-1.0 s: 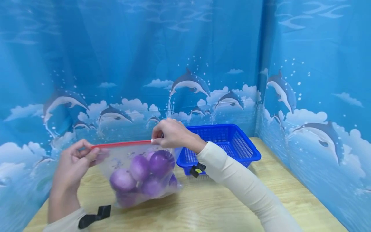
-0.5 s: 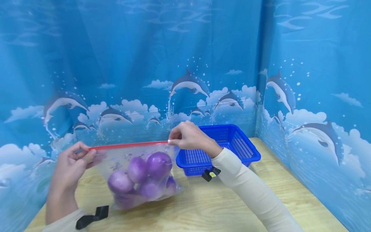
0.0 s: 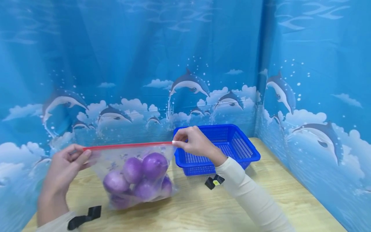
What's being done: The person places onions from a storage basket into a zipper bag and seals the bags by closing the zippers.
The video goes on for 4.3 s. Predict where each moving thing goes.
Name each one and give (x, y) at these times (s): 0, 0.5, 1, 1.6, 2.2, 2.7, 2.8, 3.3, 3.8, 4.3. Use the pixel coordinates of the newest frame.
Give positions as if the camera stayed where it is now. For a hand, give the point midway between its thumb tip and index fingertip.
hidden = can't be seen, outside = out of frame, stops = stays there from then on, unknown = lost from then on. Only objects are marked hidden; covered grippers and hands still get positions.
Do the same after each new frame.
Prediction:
clear zipper bag of purple onions: (135, 176) (135, 176) (137, 174) (140, 175) (141, 176) (141, 175) (141, 175) (139, 173) (141, 170) hidden
left hand: (92, 152) (113, 168) (118, 171) (114, 161) (123, 166) (123, 167) (123, 167) (120, 166) (119, 161) unknown
right hand: (173, 145) (174, 147) (157, 170) (159, 160) (150, 169) (151, 168) (151, 168) (153, 168) (154, 165) unknown

